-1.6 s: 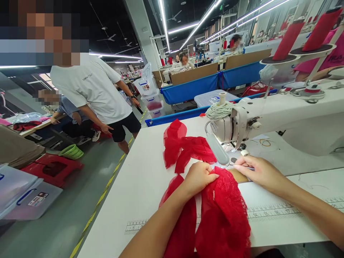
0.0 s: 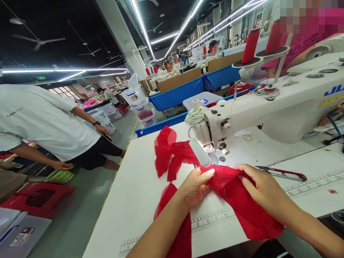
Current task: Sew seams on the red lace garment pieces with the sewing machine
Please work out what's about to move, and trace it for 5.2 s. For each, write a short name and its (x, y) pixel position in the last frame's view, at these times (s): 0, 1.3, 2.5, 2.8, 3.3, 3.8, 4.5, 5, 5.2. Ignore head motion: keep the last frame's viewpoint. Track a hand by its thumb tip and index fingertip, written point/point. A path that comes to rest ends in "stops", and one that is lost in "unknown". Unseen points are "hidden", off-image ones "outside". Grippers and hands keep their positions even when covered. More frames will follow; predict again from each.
red lace garment piece: (242, 199) (230, 196) (229, 198) (230, 199) (230, 200) (235, 196) (237, 199) stops
red and black thread snips: (282, 173) (282, 173) (282, 173) (282, 173) (282, 173) (284, 172) (234, 172) stops
left hand: (218, 171)/(221, 174) (219, 174)/(221, 173) (222, 175)/(219, 184) (223, 175)/(221, 181) (222, 175)/(220, 181) (219, 172)/(221, 176) (220, 173)/(221, 177) (221, 174)/(226, 172) (221, 174)/(227, 170)
right hand: (241, 174)/(231, 172) (230, 175)/(228, 177) (225, 173)/(222, 179) (225, 173)/(224, 180) (229, 172)/(223, 174) (286, 176)/(287, 173) (238, 176)/(227, 168) stops

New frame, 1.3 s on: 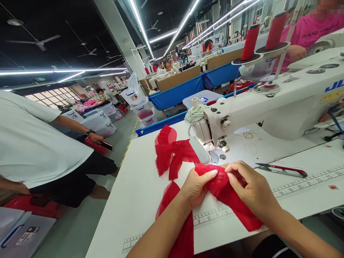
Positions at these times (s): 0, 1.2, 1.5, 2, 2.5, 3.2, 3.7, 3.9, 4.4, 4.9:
red lace garment piece: (230, 193) (230, 195) (231, 196) (231, 197) (235, 193) (237, 196) (238, 196) (238, 196) (238, 194) (239, 194)
red and black thread snips: (282, 170) (282, 170) (282, 170) (282, 170) (284, 169) (234, 169) (233, 170) (232, 170) (267, 164) (288, 168)
left hand: (220, 171)/(221, 171) (223, 172)/(220, 181) (223, 173)/(221, 179) (222, 173)/(221, 178) (219, 170)/(221, 173) (220, 171)/(222, 175) (222, 172)/(227, 169) (221, 172)/(227, 167) (222, 173)/(221, 180) (222, 173)/(227, 174)
right hand: (230, 172)/(228, 175) (225, 171)/(223, 177) (225, 171)/(224, 177) (229, 169)/(224, 171) (287, 172)/(287, 169) (238, 174)/(227, 165) (238, 173)/(225, 165) (238, 173)/(225, 166) (268, 169)/(260, 161) unknown

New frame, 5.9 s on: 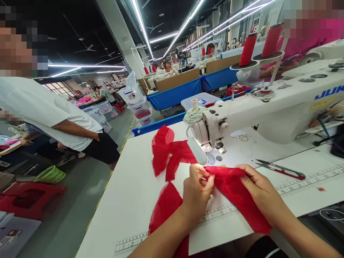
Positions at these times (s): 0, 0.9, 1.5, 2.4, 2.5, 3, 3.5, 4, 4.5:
red lace garment piece: (236, 193) (236, 196) (235, 192) (230, 192) (227, 191) (232, 192) (231, 195) (234, 199) (225, 195)
left hand: (212, 177)/(206, 173) (210, 166)/(216, 170) (214, 172)/(215, 171) (210, 165)/(218, 168) (212, 166)/(220, 168) (213, 175)/(210, 161) (222, 180)/(219, 181) (225, 178)/(222, 181) (223, 177)/(222, 178)
right hand: (235, 170)/(230, 172) (232, 176)/(228, 175) (230, 167)/(227, 164) (232, 171)/(229, 170) (227, 176)/(225, 175) (231, 171)/(227, 170) (230, 172)/(224, 168) (234, 173)/(229, 170) (226, 178)/(221, 178)

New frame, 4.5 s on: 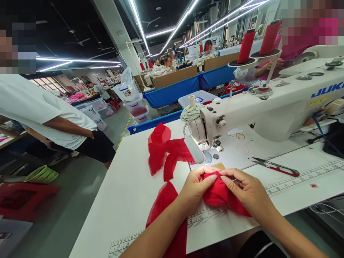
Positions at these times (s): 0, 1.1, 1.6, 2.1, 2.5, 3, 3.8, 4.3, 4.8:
red lace garment piece: (221, 193) (233, 196) (231, 194) (232, 193) (219, 193) (218, 192) (219, 192) (229, 191) (229, 192)
red and black thread snips: (275, 166) (275, 166) (275, 166) (275, 166) (275, 166) (275, 166) (275, 166) (273, 164) (267, 167)
thin pointed awl: hidden hidden (331, 122) (300, 169) (239, 195) (232, 189) (236, 180) hidden hidden
right hand: (223, 177)/(218, 177) (281, 144)/(279, 144) (313, 117)/(323, 118) (308, 161)/(294, 164) (245, 200)/(233, 182) (239, 192)/(219, 177) (229, 177)/(224, 174) (273, 164)/(279, 167) (266, 169)/(275, 177)

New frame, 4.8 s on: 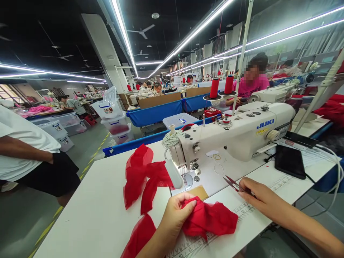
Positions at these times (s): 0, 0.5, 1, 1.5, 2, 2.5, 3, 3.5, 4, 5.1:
red lace garment piece: (209, 218) (208, 217) (203, 218) (202, 219) (208, 218) (200, 222) (199, 216) (199, 215) (197, 215) (197, 216)
red and black thread snips: (238, 187) (223, 195) (209, 197) (206, 197) (232, 189) (235, 190) stops
thin pointed awl: hidden hidden hidden hidden hidden (214, 202) (212, 199) (210, 195) hidden hidden
right hand: (238, 189)/(246, 196) (221, 197)/(212, 192) (211, 199)/(204, 194) (207, 198)/(200, 195) (234, 196)/(229, 186) (204, 202)/(209, 207) (202, 197)/(206, 207) (209, 193)/(206, 195) (212, 207)/(200, 198) (210, 209)/(198, 198)

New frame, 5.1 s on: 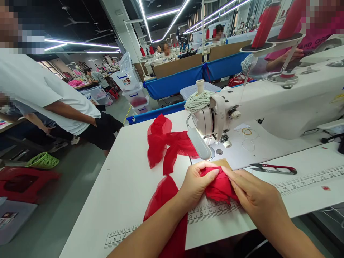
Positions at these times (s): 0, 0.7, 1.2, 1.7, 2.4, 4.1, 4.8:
red lace garment piece: (219, 186) (220, 186) (219, 188) (219, 188) (221, 193) (229, 193) (232, 192)
thin pointed awl: hidden hidden hidden (235, 180) (237, 186) (241, 175) (268, 168)
left hand: (223, 170)/(221, 171) (222, 169)/(219, 171) (222, 170)/(221, 171) (223, 170)/(220, 173) (221, 178)/(228, 178) (223, 177)/(218, 177) (221, 175)/(213, 179)
right hand: (235, 182)/(221, 170) (236, 182)/(220, 169) (234, 179)/(219, 170) (228, 174)/(219, 170) (229, 179)/(221, 173) (228, 172)/(232, 182) (263, 178)/(265, 190)

